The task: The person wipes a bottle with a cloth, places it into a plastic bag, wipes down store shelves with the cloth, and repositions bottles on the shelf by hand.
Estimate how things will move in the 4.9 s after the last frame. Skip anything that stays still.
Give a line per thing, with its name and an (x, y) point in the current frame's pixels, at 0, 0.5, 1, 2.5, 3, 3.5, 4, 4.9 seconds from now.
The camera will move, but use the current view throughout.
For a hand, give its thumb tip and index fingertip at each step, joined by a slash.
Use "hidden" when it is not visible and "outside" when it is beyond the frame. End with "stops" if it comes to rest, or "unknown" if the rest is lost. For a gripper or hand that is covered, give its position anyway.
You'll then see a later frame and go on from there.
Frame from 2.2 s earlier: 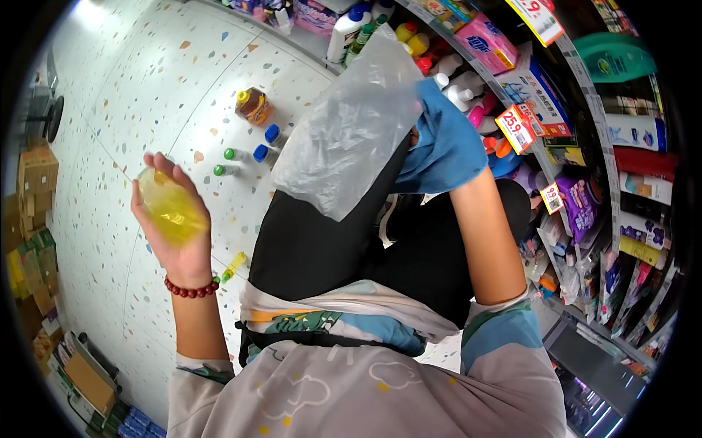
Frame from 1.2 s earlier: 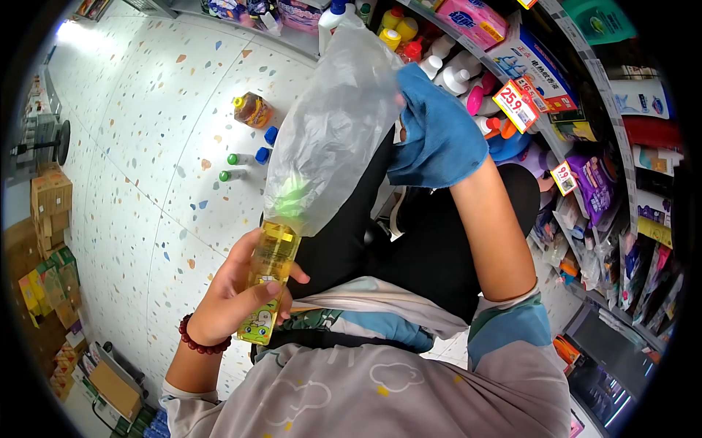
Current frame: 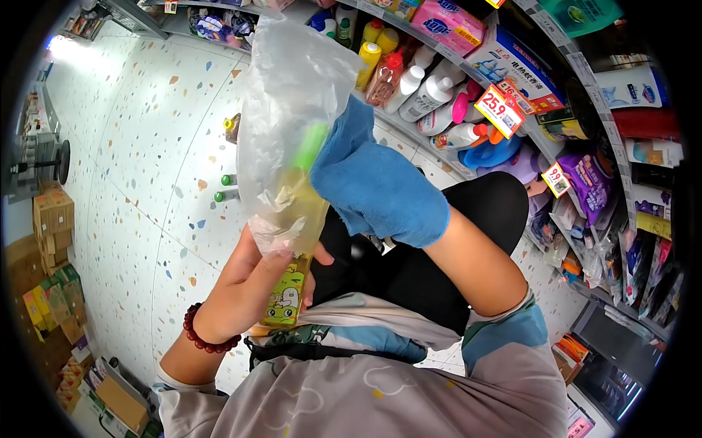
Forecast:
yellow spray bottle with green cap: (294, 232) (331, 189) (350, 139) (357, 148) (334, 170) (309, 204) (299, 199) (153, 225)
clear plastic bag: (291, 131) (345, 82) (354, 80) (359, 130) (311, 170) (287, 205) (277, 202) (141, 231)
blue cloth: (375, 184) (403, 173) (393, 187) (404, 193) (402, 201) (410, 210) (420, 206) (413, 193)
left hand: (286, 244)/(296, 203) (324, 285)/(275, 170) (336, 205)/(271, 156) (281, 221)/(287, 206) (284, 178)/(295, 157) (271, 179)/(302, 167) (242, 185)/(272, 160) (134, 222)/(135, 202)
right hand: (318, 197)/(317, 202) (354, 127)/(335, 145) (347, 158)/(321, 153) (345, 217)/(321, 184) (375, 167)/(362, 129) (366, 217)/(359, 175) (359, 249)/(344, 209) (373, 221)/(361, 197)

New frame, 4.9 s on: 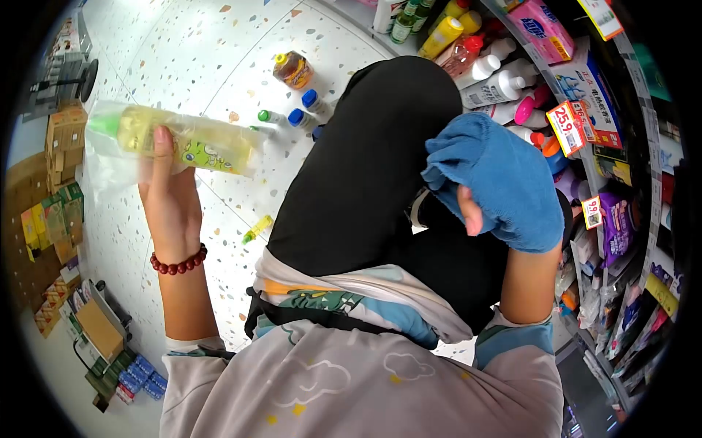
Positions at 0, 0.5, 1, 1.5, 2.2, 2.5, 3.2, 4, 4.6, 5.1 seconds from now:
yellow spray bottle with green cap: (181, 140) (242, 165) (270, 155) (274, 158) (277, 157) (277, 157) hidden hidden hidden hidden
clear plastic bag: (165, 145) (236, 170) (266, 156) (272, 160) (274, 161) (274, 161) hidden hidden hidden hidden
clear plastic bag: hidden hidden hidden hidden hidden hidden hidden hidden (444, 37) (398, 57)
blue cloth: (497, 178) (474, 169) (478, 152) (486, 147) (475, 139) (471, 140) (482, 155) (521, 139) (539, 139) (524, 144)
left hand: (157, 134)/(163, 112) (250, 161)/(237, 157) (276, 155)/(264, 153) (284, 158)/(270, 156) (268, 213)/(256, 202) (273, 207)/(272, 219) (289, 141)/(286, 143) unknown
right hand: (448, 195)/(440, 165) (432, 193)/(435, 173) (444, 175)/(451, 163) (451, 171)/(460, 164) (445, 167)/(457, 163) (428, 171)/(441, 165) (447, 114)/(420, 153) (517, 81)/(482, 96) (495, 109)/(507, 102) (481, 130)/(487, 118)

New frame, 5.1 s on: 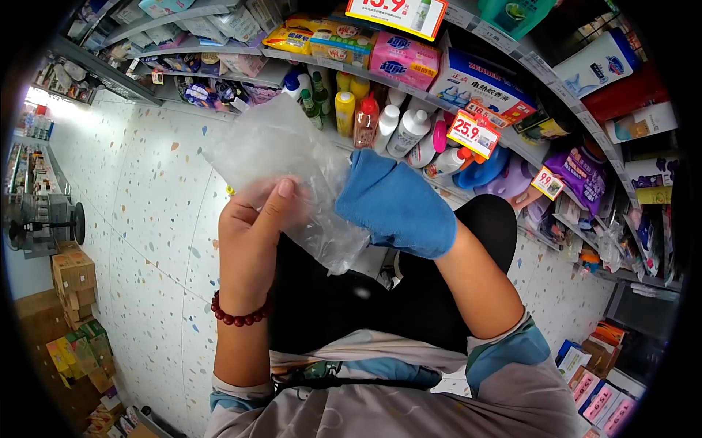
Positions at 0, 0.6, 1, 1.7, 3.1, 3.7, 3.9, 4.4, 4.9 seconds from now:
clear plastic bag: (291, 177) (247, 178) (245, 171) (303, 206) (347, 288) (362, 259) (379, 248) (411, 193) (420, 151)
blue cloth: (395, 205) (392, 210) (405, 204) (414, 214) (512, 221) (508, 238) (492, 236) (431, 239) (428, 197)
left hand: (285, 187)/(295, 180) (218, 184)/(224, 167) (208, 190)/(217, 178) (292, 219)/(278, 223) (411, 350)/(376, 340) (369, 283)/(345, 277) (309, 290)/(297, 286) (271, 366)/(276, 370) (275, 359)/(253, 349)
right hand: (352, 217)/(350, 207) (342, 218)/(347, 208) (355, 204)/(360, 200) (355, 215)/(352, 177) (441, 236)/(461, 204) (449, 239)/(466, 209) (439, 241)/(452, 213) (407, 223)/(395, 210) (398, 173)/(396, 145)

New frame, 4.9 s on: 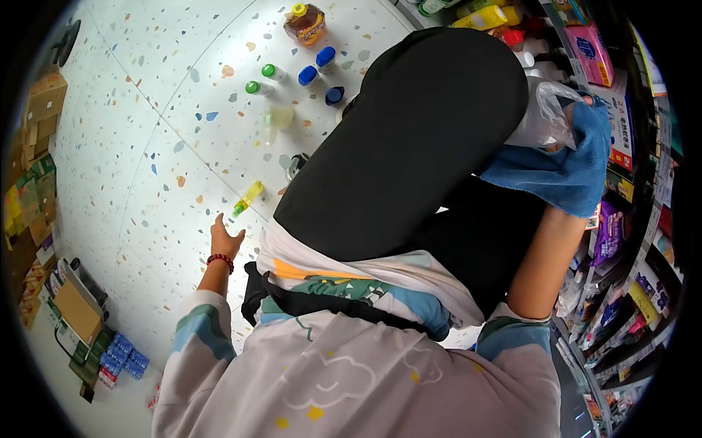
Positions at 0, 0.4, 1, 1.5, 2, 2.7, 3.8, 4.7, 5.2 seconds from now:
yellow spray bottle with green cap: (249, 197) (248, 197) (207, 145) (266, 126) (283, 123) (588, 45) (633, 239) (589, 189) (581, 182)
clear plastic bag: (545, 113) (553, 95) (544, 91) (538, 104) (561, 120) (563, 129) (553, 108) (563, 109) (526, 103)
blue cloth: (565, 164) (566, 151) (561, 139) (568, 155) (588, 167) (587, 168) (571, 153) (573, 161) (544, 155)
left hand: (242, 233)/(220, 213) (252, 204)/(240, 191) (178, 158)/(191, 148) (205, 130)/(245, 90) (302, 138)/(279, 91) (525, 111)/(482, 7) (542, 305)/(564, 227) (495, 222)/(540, 177) (502, 192)/(549, 131)
right hand: (552, 123)/(572, 105) (552, 111)/(566, 91) (545, 108)/(560, 84) (553, 128)/(572, 105) (564, 136)/(584, 133) (575, 136)/(581, 140) (556, 137)/(561, 132) (558, 130)/(576, 116) (526, 137)/(534, 123)

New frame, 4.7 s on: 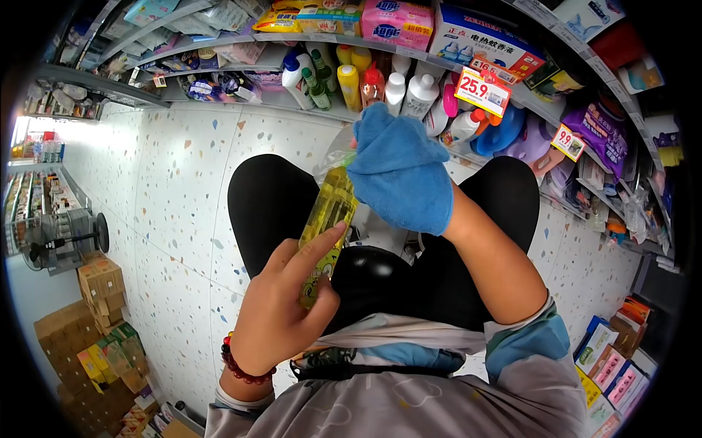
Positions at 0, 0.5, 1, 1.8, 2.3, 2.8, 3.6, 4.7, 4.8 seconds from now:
yellow spray bottle with green cap: (327, 230) (322, 230) (321, 232) (315, 185) (317, 177) (335, 175) (292, 187) (332, 232) (330, 230)
clear plastic bag: (339, 157) (329, 175) (320, 203) (326, 171) (335, 148) (341, 167) (308, 179) (334, 217) (331, 211)
blue cloth: (399, 172) (386, 187) (376, 203) (391, 188) (379, 197) (377, 216) (440, 151) (426, 169) (428, 170)
left hand: (312, 289)/(334, 236) (321, 263)/(313, 203) (337, 250)/(303, 187) (311, 213)/(301, 191) (308, 201)/(309, 190) (317, 212)/(325, 203) (240, 236)/(262, 214) (298, 288)/(283, 224) (296, 287)/(286, 229)
right hand: (355, 172)/(361, 141) (352, 195)/(353, 177) (331, 218)/(335, 193) (343, 205)/(344, 194) (339, 210)/(342, 201) (335, 226)/(335, 215) (400, 138)/(392, 129) (390, 181)/(364, 165) (391, 184)/(367, 158)

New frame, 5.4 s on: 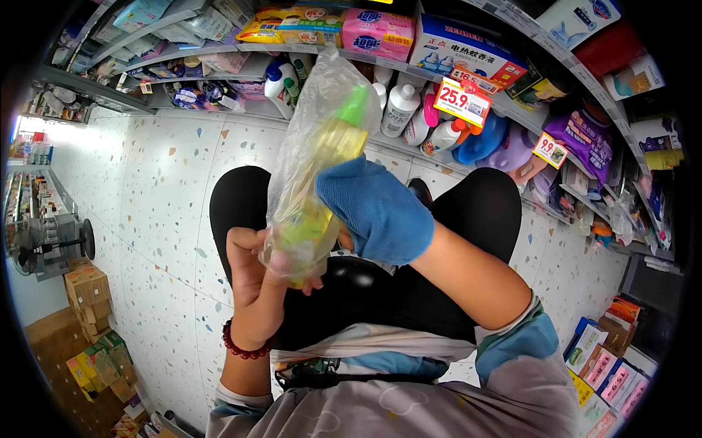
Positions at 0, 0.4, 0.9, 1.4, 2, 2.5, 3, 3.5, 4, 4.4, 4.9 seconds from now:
yellow spray bottle with green cap: (320, 186) (340, 181) (337, 176) (305, 229) (168, 281) (221, 298) (240, 286) (250, 282) stops
clear plastic bag: (316, 159) (327, 155) (325, 151) (279, 204) (153, 279) (215, 305) (237, 285) (247, 280) (256, 287) stops
blue cloth: (376, 210) (384, 197) (382, 192) (367, 220) (387, 200) (377, 203) (365, 196) (378, 178) (378, 169) (380, 174) (388, 196)
left hand: (279, 256)/(266, 241) (270, 242)/(271, 236) (284, 229)/(254, 199) (326, 258)/(313, 212) (155, 286)/(160, 266) (221, 296)/(218, 295) (248, 284)/(236, 284) (261, 281)/(253, 278) (267, 285)/(259, 285) (265, 292)/(244, 286) (244, 297)/(237, 287)
right hand: (335, 223)/(329, 202) (345, 205)/(341, 184) (343, 198)/(346, 187) (337, 246)/(312, 233) (346, 192)/(331, 165) (354, 170)/(329, 165) (353, 161)/(325, 155) (381, 150)/(340, 147) (385, 160)/(346, 146) (386, 142)/(341, 144) (382, 151)/(345, 152)

